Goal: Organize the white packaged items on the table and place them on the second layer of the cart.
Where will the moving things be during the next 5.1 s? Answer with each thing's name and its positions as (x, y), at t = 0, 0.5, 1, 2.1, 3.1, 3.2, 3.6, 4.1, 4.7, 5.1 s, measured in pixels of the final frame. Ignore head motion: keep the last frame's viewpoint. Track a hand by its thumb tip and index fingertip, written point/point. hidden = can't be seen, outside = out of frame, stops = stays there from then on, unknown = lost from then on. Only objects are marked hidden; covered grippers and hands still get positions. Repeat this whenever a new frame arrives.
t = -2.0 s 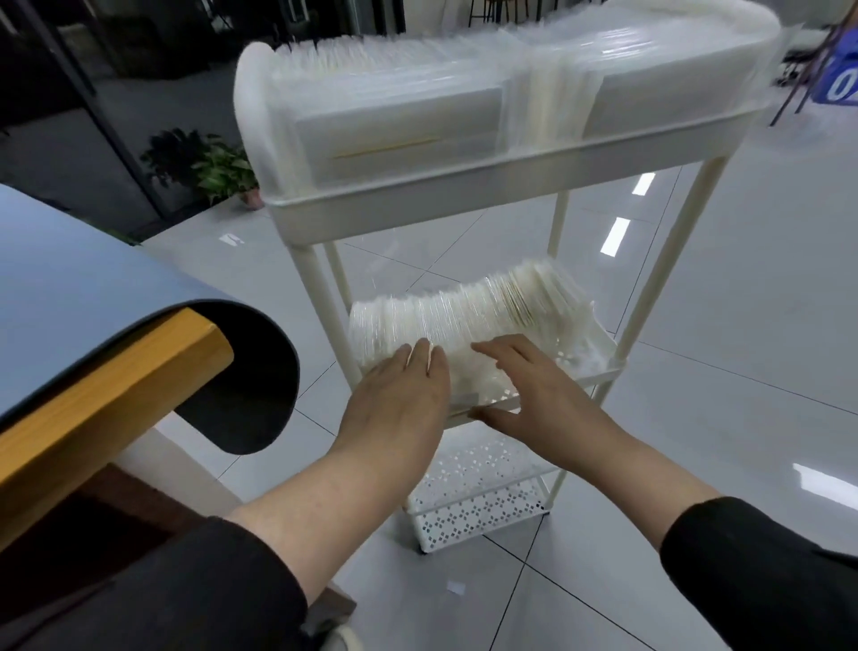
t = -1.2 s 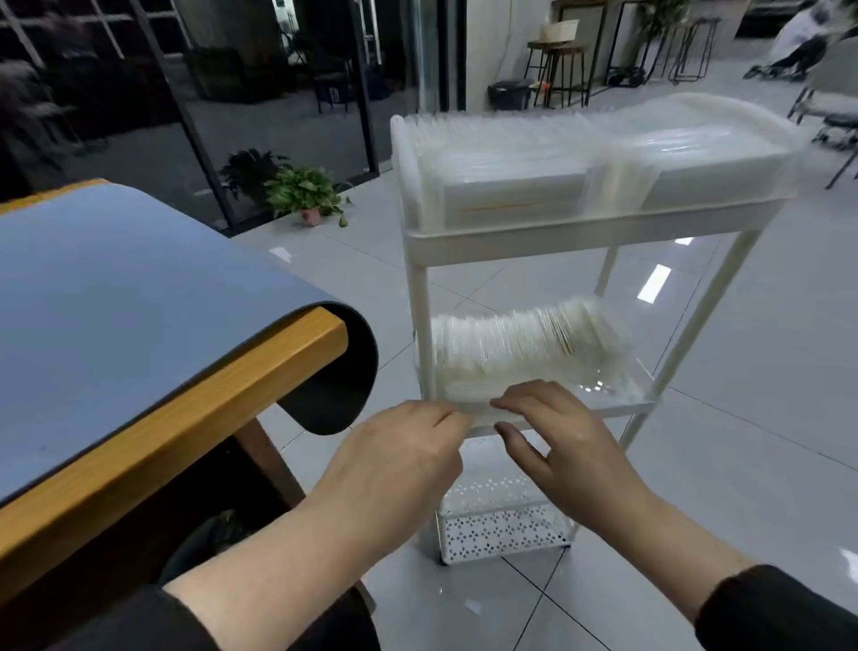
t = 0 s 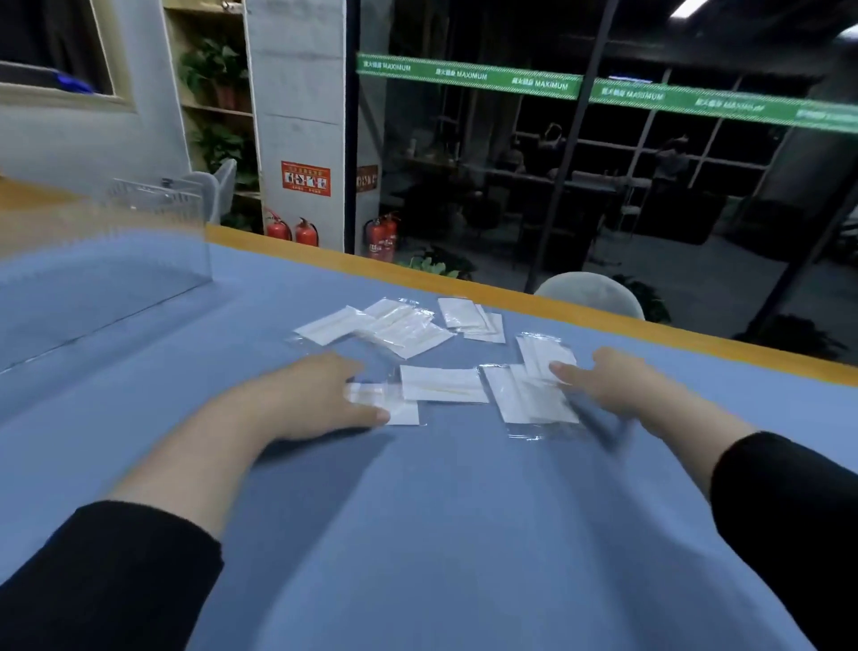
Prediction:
stack of white packets: (383, 404) (371, 406) (373, 403) (420, 388) (431, 391) (434, 380) (446, 364) (444, 381) (413, 369) (415, 372)
pair of white packets: (530, 396) (530, 396) (530, 396) (530, 396) (530, 396) (530, 396) (530, 396) (530, 396) (513, 388) (524, 395)
left hand: (384, 412)/(354, 398) (364, 388)/(348, 386) (336, 391)/(309, 402) (399, 336)/(420, 331) (410, 395)/(421, 364) (405, 387)/(430, 371) (412, 363)/(439, 361) (418, 377)/(423, 350) (386, 375)/(392, 364) (387, 379)/(390, 358)
right hand: (555, 361)/(594, 361) (521, 363)/(565, 363) (524, 361)/(565, 361) (431, 414)/(440, 338) (450, 389)/(447, 371) (474, 351)/(463, 347) (486, 358)/(476, 348) (492, 342)/(471, 365) (505, 399)/(531, 366) (532, 390)/(550, 388)

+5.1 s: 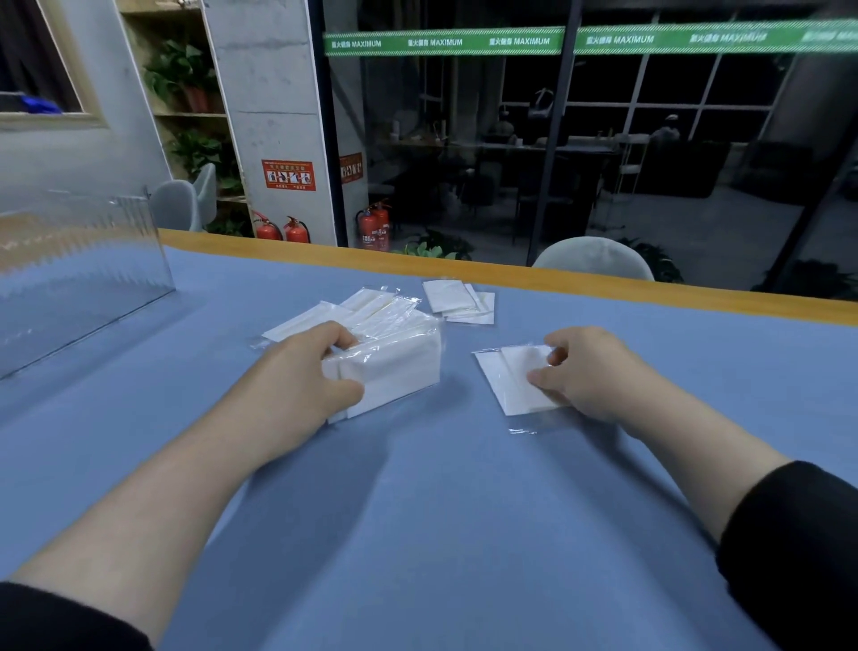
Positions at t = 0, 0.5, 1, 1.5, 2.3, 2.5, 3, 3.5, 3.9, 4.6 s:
stack of white packets: (387, 368) (386, 366) (364, 357) (370, 328) (406, 383) (408, 380) (412, 367) (357, 337) (352, 334) (361, 352)
pair of white packets: (520, 380) (495, 372) (473, 364) (423, 345) hidden hidden hidden hidden hidden hidden
small bunch of white packets: (459, 301) (459, 301) (459, 301) (459, 301) (459, 301) (459, 301) (459, 301) (453, 300) (443, 293) (388, 358)
left hand: (359, 378)/(360, 355) (350, 378)/(354, 361) (320, 362)/(326, 329) (329, 344)/(329, 310) (374, 298)/(378, 355) (371, 323)/(384, 356) (373, 375)/(378, 362) (326, 358)/(336, 326) (317, 354)/(327, 320) (327, 296)/(331, 337)
right hand: (532, 372)/(553, 367) (488, 357)/(547, 368) (469, 366)/(490, 337) (454, 356)/(401, 263) (413, 381)/(414, 308) (411, 396)/(426, 316) (454, 302)/(456, 293) (445, 289)/(492, 303) (446, 289)/(465, 289) (408, 365)/(396, 342)

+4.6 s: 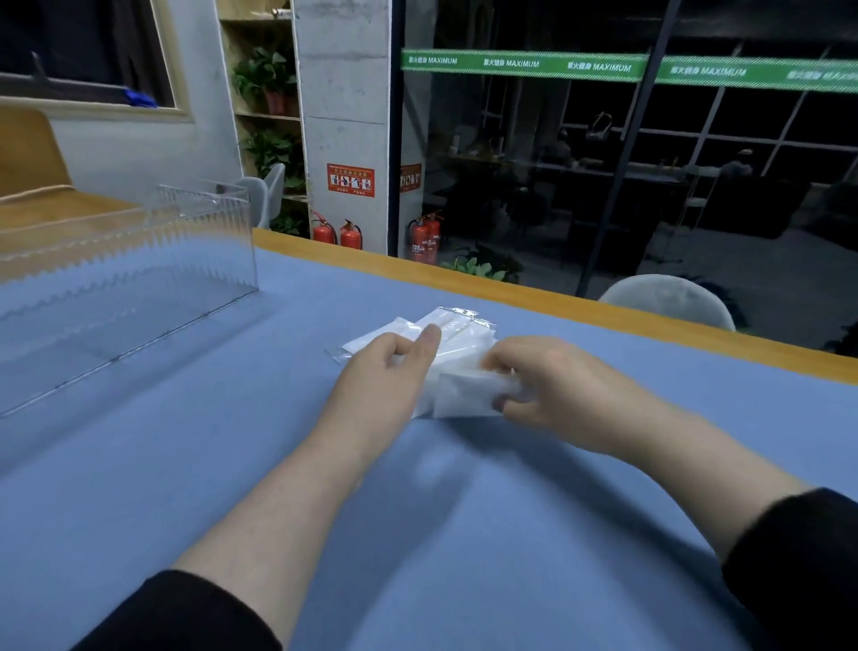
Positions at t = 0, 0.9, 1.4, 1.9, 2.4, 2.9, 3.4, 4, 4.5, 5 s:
stack of white packets: (456, 385) (470, 391) (333, 295) (323, 307) (389, 350) (368, 314) (375, 323) (385, 332) (399, 333) (597, 390)
white wrapped packet: (375, 337) (375, 337) (381, 342) (411, 302) (434, 316) hidden hidden hidden hidden hidden
bunch of white packets: (456, 330) (456, 330) (456, 330) (456, 330) (456, 330) (456, 330) (458, 353) (489, 373) (518, 381) outside
left hand: (434, 326)/(428, 366) (447, 403)/(457, 381) (307, 329)/(313, 308) (321, 335)/(311, 304) (379, 321)/(387, 328) (354, 333)/(353, 306) (356, 344)/(361, 314) (368, 346)/(373, 315) (380, 346)/(385, 316) (567, 400)/(570, 360)
right hand: (499, 404)/(489, 379) (480, 395)/(483, 343) (404, 329)/(426, 315) (432, 303)/(433, 309) (448, 313)/(454, 328) (474, 335)/(462, 318) (405, 329)/(412, 331) (481, 380)/(476, 353) (504, 394)/(522, 369) outside

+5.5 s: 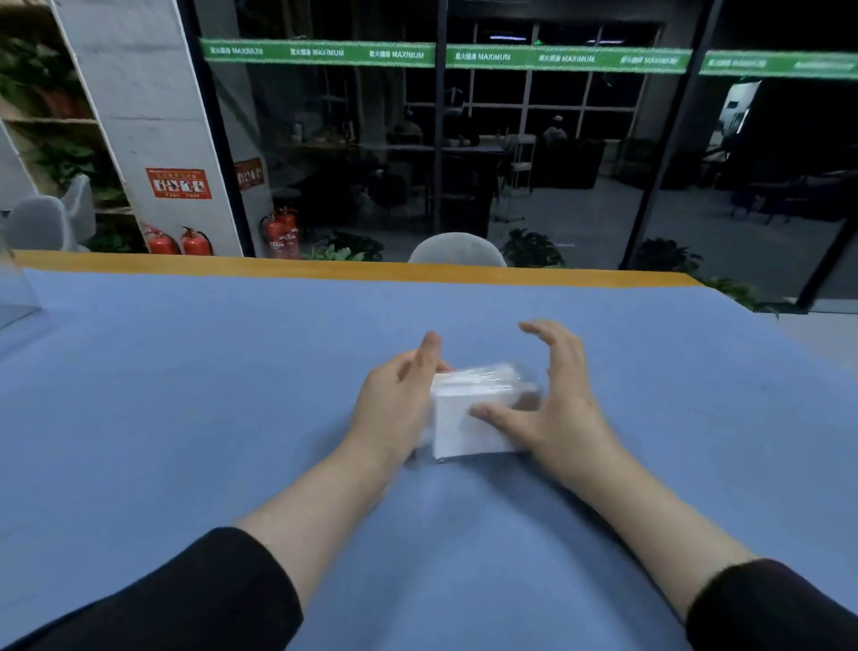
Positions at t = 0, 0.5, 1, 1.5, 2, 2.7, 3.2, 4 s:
stack of white packets: (476, 411) (496, 414) (498, 412) outside hidden outside outside outside
left hand: (433, 333)/(450, 379) (448, 366)/(455, 373) (458, 350)/(477, 373) outside unknown
right hand: (472, 415)/(509, 334) (495, 428)/(507, 390) (509, 424)/(514, 401) outside unknown

